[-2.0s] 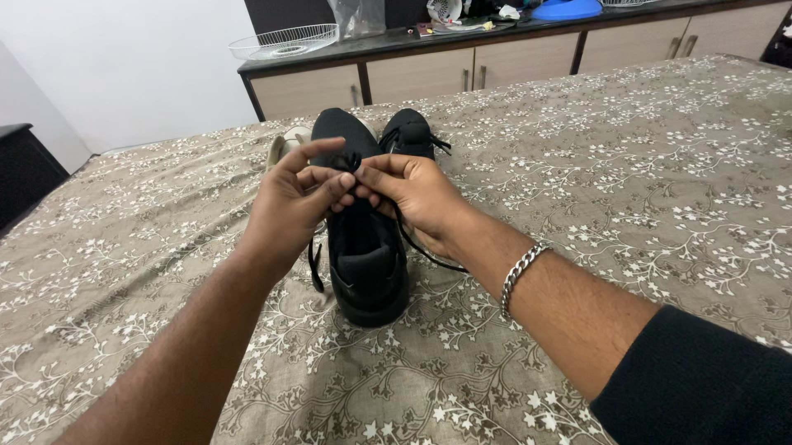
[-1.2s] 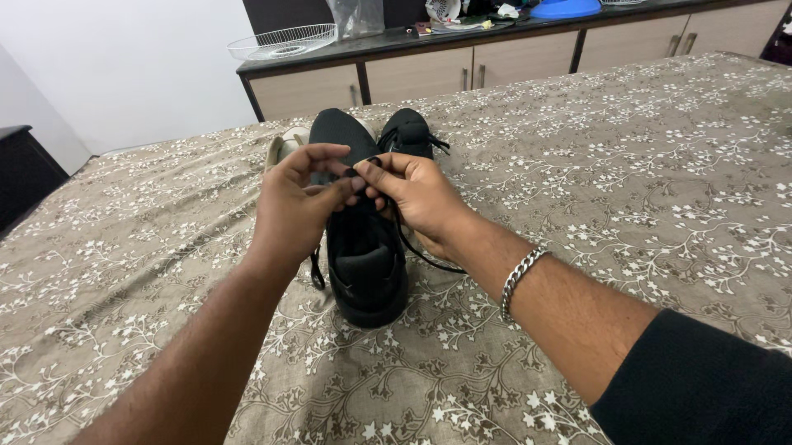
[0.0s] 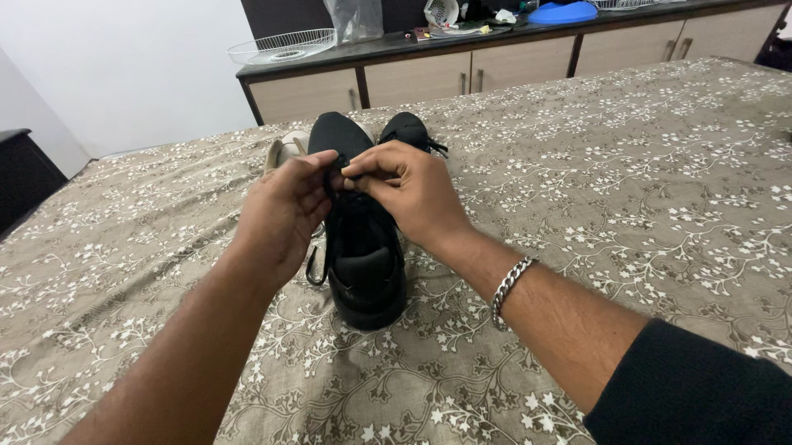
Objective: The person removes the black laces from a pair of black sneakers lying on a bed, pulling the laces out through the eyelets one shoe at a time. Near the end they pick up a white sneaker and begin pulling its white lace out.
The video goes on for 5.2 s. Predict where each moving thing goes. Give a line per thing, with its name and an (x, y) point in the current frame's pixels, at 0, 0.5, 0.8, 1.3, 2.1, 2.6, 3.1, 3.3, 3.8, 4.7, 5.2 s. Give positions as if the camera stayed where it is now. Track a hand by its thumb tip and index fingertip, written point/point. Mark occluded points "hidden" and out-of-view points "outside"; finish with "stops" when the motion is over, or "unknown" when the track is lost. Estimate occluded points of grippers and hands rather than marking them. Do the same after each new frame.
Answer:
black sneaker: (358, 226) (357, 226) (355, 221) (355, 222) (351, 224) (353, 223) (352, 224) (351, 224) (354, 223) (426, 90) (420, 95)
left hand: (312, 164)/(331, 160) (303, 164)/(295, 153) (291, 169)/(268, 161) (293, 171)/(280, 169) (309, 176)/(294, 175) (315, 184)/(293, 184) (278, 231)/(266, 227) (271, 233)/(258, 229) (293, 237)/(276, 232) (350, 242)/(325, 210) (372, 239)/(334, 220)
right hand: (360, 180)/(349, 174) (346, 179)/(338, 171) (374, 193)/(368, 185) (395, 231)/(398, 231) (362, 290)/(400, 249) (379, 303)/(410, 251) (353, 339)/(379, 230) (353, 336)/(369, 238) (359, 339)/(385, 246) (418, 160)/(466, 110) (416, 168)/(459, 119)

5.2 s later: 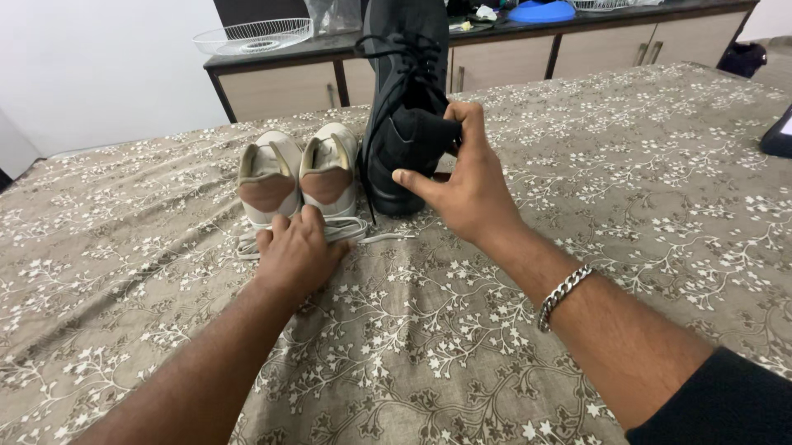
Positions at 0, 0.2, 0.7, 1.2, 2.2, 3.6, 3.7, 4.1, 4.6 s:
black sneaker: (405, 99) (397, 98) (380, 94) (373, 94) (328, 167) (326, 152) stops
white and tan sneaker: (329, 171) (329, 171) (329, 171) (329, 183) (198, 130) (346, 222) (345, 220) (341, 219) (337, 217)
white shoelace: (343, 229) (344, 231) (288, 153) (321, 182) (169, 181) (219, 260) (220, 259) (218, 254) (221, 252)
left hand: (354, 243)/(313, 223) (342, 245)/(321, 214) (296, 169)/(280, 170) (331, 201)/(314, 158) (184, 192)/(169, 163) (212, 249)/(232, 240) (214, 247)/(233, 236) (207, 242)/(229, 231) (207, 245)/(228, 229)
right hand: (400, 173)/(444, 123) (390, 168)/(435, 116) (375, 151)/(418, 91) (372, 150)/(418, 89) (332, 205)/(350, 147) (407, 256)/(463, 167) (409, 252)/(458, 172) (414, 253)/(449, 184) (417, 246)/(443, 185)

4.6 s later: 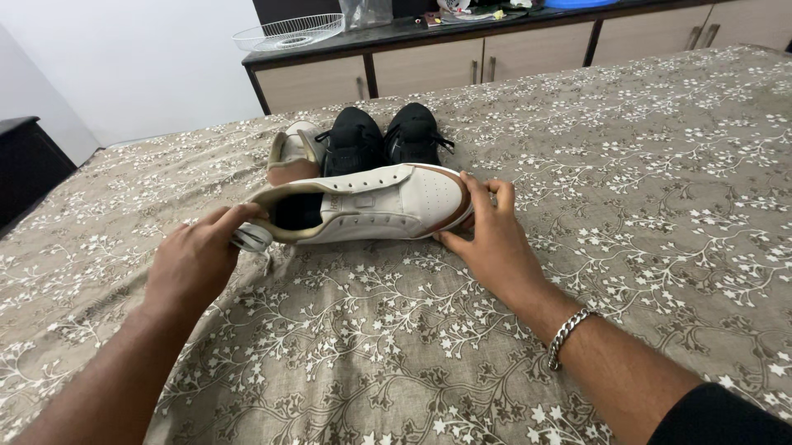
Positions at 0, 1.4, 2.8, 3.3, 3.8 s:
white shoelace: (252, 236) (425, 262) (545, 233) (543, 232) (517, 228)
left hand: (240, 230)/(260, 216) (437, 313)/(407, 221) (383, 240)/(385, 258) (336, 239)/(344, 235) (258, 287)/(254, 282)
right hand: (440, 237)/(469, 175) (415, 247)/(416, 223) (416, 222)/(405, 250) (471, 212)/(439, 213) (461, 216)/(433, 215)

